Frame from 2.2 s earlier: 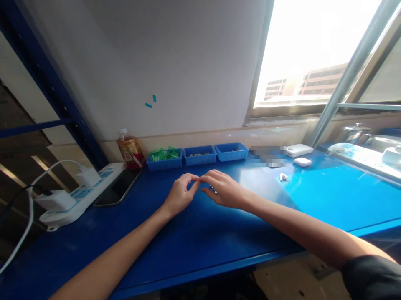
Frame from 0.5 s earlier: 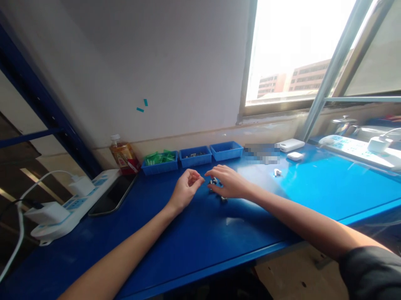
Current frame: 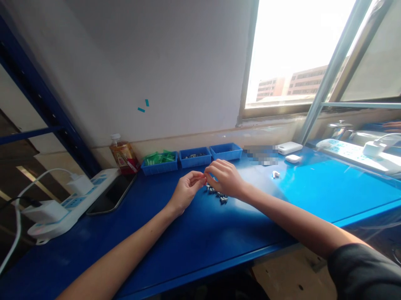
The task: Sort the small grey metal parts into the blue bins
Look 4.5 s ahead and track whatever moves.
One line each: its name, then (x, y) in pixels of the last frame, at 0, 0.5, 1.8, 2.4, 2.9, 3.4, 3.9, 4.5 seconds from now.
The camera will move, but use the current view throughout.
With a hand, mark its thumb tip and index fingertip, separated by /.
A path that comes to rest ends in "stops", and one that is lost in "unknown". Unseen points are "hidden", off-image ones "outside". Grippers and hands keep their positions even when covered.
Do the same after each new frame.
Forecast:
left hand: (206, 179)/(204, 178) (202, 187)/(203, 189) (208, 192)/(212, 187) (203, 180)/(198, 177) (209, 191)/(214, 188) (205, 189)/(205, 190) (208, 190)/(212, 189) (206, 189)/(207, 188)
right hand: (207, 173)/(207, 175) (207, 187)/(207, 187) (216, 152)/(212, 146) (204, 185)/(203, 182) (220, 153)/(221, 148) (209, 191)/(210, 193) (219, 146)/(219, 141) (210, 187)/(208, 186)

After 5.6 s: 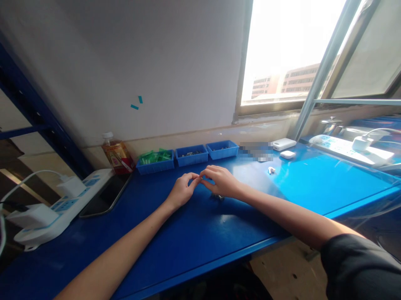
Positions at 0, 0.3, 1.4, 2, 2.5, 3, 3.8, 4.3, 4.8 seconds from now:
left hand: (201, 178)/(202, 181) (199, 178)/(201, 184) (207, 190)/(210, 189) (202, 182)/(200, 181) (203, 183)/(203, 178) (208, 195)/(213, 192) (209, 195)/(213, 189) (226, 214)/(231, 194) (213, 198)/(215, 199)
right hand: (202, 181)/(201, 179) (203, 178)/(203, 177) (207, 172)/(202, 174) (205, 186)/(201, 180) (208, 160)/(208, 159) (217, 186)/(212, 187) (216, 185)/(213, 187) (224, 149)/(218, 149) (219, 168)/(217, 165)

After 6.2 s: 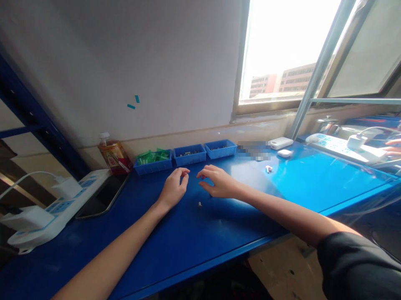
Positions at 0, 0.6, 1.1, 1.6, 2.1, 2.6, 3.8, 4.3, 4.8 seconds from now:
small grey metal part: hidden hidden (205, 185) (204, 184) (203, 181) (225, 143) hidden hidden hidden
small grey metal part: hidden hidden (210, 183) (210, 183) (210, 183) (210, 183) (210, 175) hidden hidden
left hand: (188, 175)/(190, 173) (193, 184)/(197, 182) (194, 184)/(200, 180) (195, 185)/(201, 183) (195, 185)/(201, 184) (205, 188)/(208, 182) (211, 197)/(215, 189) stops
right hand: (201, 185)/(197, 180) (204, 189)/(199, 191) (228, 138)/(222, 137) (209, 185)/(204, 185) (206, 183)/(204, 181) (220, 147)/(219, 139) (210, 176)/(207, 177) (222, 157)/(222, 147) (229, 153)/(230, 158)

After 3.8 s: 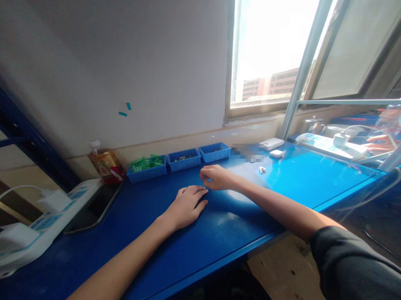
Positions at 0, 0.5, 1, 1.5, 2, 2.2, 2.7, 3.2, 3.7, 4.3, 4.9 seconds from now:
blue plastic bin: (184, 159) (184, 159) (184, 159) (184, 159) (188, 168) (189, 174) (189, 173) (188, 172) (185, 173) stops
blue plastic bin: (214, 152) (214, 152) (216, 158) (218, 157) (219, 157) (219, 157) (219, 159) (217, 161) (212, 163) (210, 165) (209, 165)
left hand: (206, 201)/(210, 193) (206, 202)/(209, 193) (206, 202)/(209, 193) (202, 181)/(204, 170) (200, 178)/(191, 176) (195, 190)/(183, 184) (189, 187)/(179, 185) (187, 184)/(178, 180) (182, 183)/(182, 176) (182, 182)/(185, 175) (184, 181)/(188, 171)
right hand: (205, 181)/(202, 181) (217, 160)/(216, 150) (223, 156)/(224, 161) (225, 155)/(228, 150) (224, 157)/(226, 155) (224, 158)/(225, 162) (231, 157)/(227, 161) (227, 156)/(223, 156) (217, 158)/(216, 153) (213, 160)/(214, 154) (212, 160)/(213, 153)

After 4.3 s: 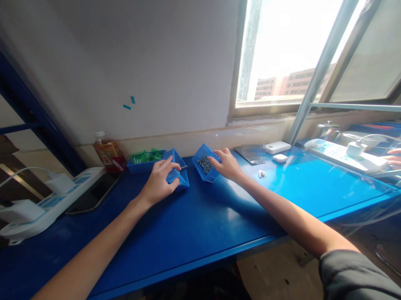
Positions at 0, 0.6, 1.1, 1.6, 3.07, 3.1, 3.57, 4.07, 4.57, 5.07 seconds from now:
blue plastic bin: (177, 169) (177, 170) (179, 169) (179, 168) (175, 166) (175, 166) (176, 166) (177, 165) (175, 165) (184, 165)
left hand: (176, 178)/(179, 171) (178, 177)/(183, 168) (182, 178)/(188, 165) (190, 180)/(185, 161) (183, 179)/(182, 163) (183, 179)/(182, 163) (181, 180)/(183, 161) (182, 180)/(184, 161) (179, 178)/(180, 161) (184, 185)/(195, 170)
right hand: (210, 159)/(212, 153) (209, 158)/(211, 152) (206, 159)/(210, 153) (207, 159)/(208, 154) (200, 167)/(204, 157) (200, 168)/(204, 157) (201, 169)/(202, 157) (201, 169)/(203, 157) (187, 162)/(180, 165) (180, 174)/(177, 168)

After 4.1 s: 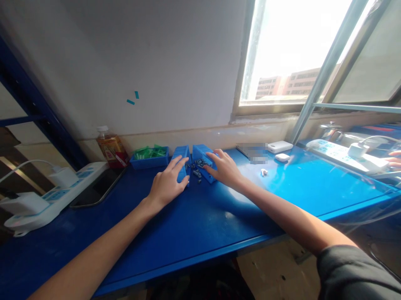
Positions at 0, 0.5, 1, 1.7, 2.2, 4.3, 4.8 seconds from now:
blue plastic bin: (181, 162) (179, 161) (188, 161) (173, 158) (177, 152) (191, 151) (189, 152)
blue plastic bin: (204, 162) (209, 162) (209, 162) (209, 162) (207, 160) (222, 147) (223, 147)
left hand: (186, 176)/(188, 158) (183, 174)/(184, 157) (188, 182)/(199, 166) (171, 169)/(177, 154) (174, 164)/(182, 150) (180, 148)/(178, 142) (195, 158)/(196, 155)
right hand: (205, 166)/(206, 155) (191, 158)/(184, 161) (183, 170)/(180, 164) (185, 177)/(178, 174) (213, 165)/(216, 151) (230, 141)/(232, 143) (231, 139)/(234, 143)

